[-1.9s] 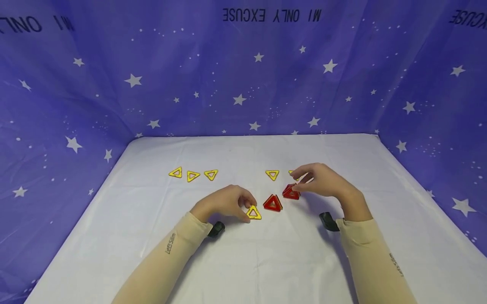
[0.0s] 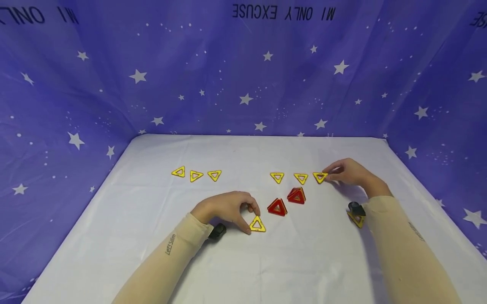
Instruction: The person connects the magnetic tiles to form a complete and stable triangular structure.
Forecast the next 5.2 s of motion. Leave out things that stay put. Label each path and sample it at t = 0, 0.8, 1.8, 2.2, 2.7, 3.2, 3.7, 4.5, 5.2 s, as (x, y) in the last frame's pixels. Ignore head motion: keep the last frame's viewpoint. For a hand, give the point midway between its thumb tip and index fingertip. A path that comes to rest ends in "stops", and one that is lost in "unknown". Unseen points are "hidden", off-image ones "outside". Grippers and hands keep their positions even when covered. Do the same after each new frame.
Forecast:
yellow and red triangular magnetic tile: (320, 177) (301, 197) (271, 225) stops
yellow and red triangular magnetic tile: (215, 175) (215, 175) (215, 175) (215, 175) (215, 175) (215, 175) (222, 174) (254, 213) (260, 222)
left hand: (253, 227) (258, 227) (261, 229) (258, 225) (216, 179) (209, 175) (218, 173) (252, 209) (260, 220)
right hand: (324, 177) (305, 196) (272, 223) (269, 228) stops

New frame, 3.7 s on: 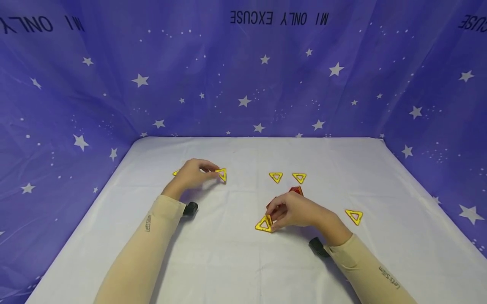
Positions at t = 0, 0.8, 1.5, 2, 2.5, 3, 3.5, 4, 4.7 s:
yellow and red triangular magnetic tile: (221, 174) (253, 210) (259, 219) (257, 220) (257, 222) (257, 228) stops
left hand: (217, 173) (251, 207) (259, 218) (258, 218) (253, 217) (252, 226) stops
right hand: (269, 226) (268, 224) (268, 225) (265, 227) (266, 222) (288, 198) (303, 176) stops

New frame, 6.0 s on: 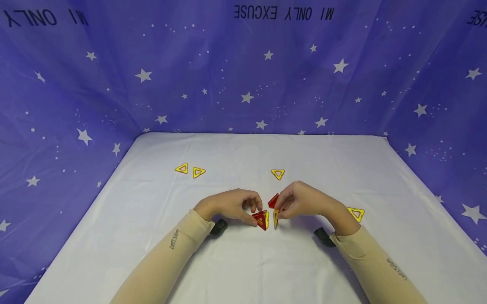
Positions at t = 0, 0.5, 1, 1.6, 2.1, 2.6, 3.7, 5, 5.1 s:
yellow and red triangular magnetic tile: (264, 221) (266, 221) (267, 222) (267, 222) (267, 218) (270, 213) (270, 212) (274, 208) (274, 208)
yellow and red triangular magnetic tile: (262, 215) (264, 215) (264, 215) (265, 214) (266, 212) (269, 207) (269, 206) (274, 203) (274, 203)
yellow and red triangular magnetic tile: (259, 220) (262, 220) (263, 219) (262, 219) (264, 216) (267, 211) (268, 210) (272, 206) (272, 206)
yellow and red triangular magnetic tile: (275, 219) (269, 220) (270, 220) (269, 220) (271, 216) (274, 209) (275, 208) (279, 204) (280, 204)
yellow and red triangular magnetic tile: (198, 172) (198, 172) (198, 172) (198, 172) (198, 172) hidden (204, 173) (251, 209) (251, 209)
red magnetic tile pyramid: (275, 202) (275, 202) hidden hidden hidden hidden hidden (284, 199) (285, 198)
left hand: (257, 220) (257, 220) (258, 219) (258, 218) (252, 211) (217, 177) (201, 171) (250, 207) (249, 207)
right hand: (277, 216) (271, 220) (270, 221) (268, 222) (265, 220) (269, 215) (270, 214) (274, 210) (274, 208)

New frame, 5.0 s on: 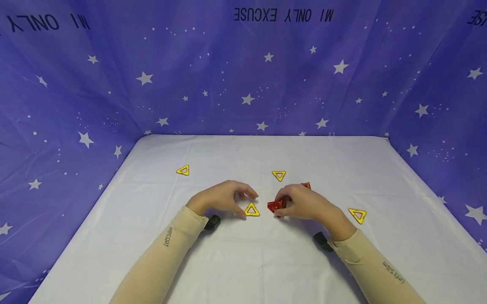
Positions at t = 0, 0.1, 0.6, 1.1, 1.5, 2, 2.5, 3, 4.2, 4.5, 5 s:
yellow and red triangular magnetic tile: (279, 176) (279, 176) (279, 176) (279, 176) (279, 176) (276, 175) (273, 178) (262, 199) (258, 203) stops
left hand: (251, 209) (250, 208) (248, 212) (247, 212) (247, 212) (247, 212) (249, 209) (249, 204) (218, 183) (187, 170) (179, 170)
right hand: (275, 211) (275, 209) (284, 178) (283, 173) (283, 175) (280, 175) (276, 178) (265, 199) (257, 204) stops

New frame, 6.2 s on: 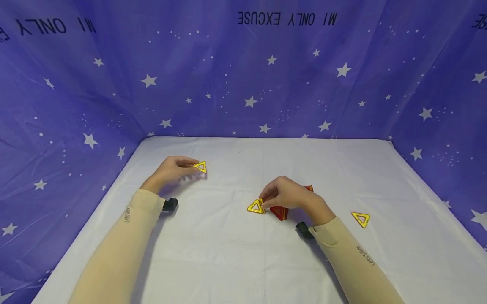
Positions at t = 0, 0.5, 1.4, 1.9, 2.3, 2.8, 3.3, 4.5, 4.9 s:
yellow and red triangular magnetic tile: (201, 167) (233, 180) (252, 200) (252, 200) (253, 200) (253, 202) stops
yellow and red triangular magnetic tile: (361, 220) (361, 220) (361, 220) (361, 220) (361, 220) (361, 220) hidden (360, 216) (343, 203)
left hand: (196, 167) (229, 177) (251, 198) stops
right hand: (260, 206) (260, 205) (260, 203) (259, 204) (260, 205) (263, 198) (300, 187) (365, 218) (348, 204)

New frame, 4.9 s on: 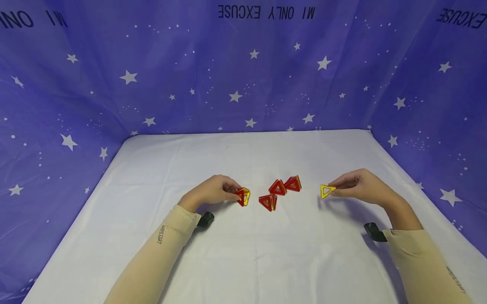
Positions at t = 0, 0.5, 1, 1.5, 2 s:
yellow and red triangular magnetic tile: (326, 191) (274, 188) (256, 194) (248, 195) (246, 194)
right hand: (331, 193) (278, 189) (257, 194) (248, 196) (249, 188)

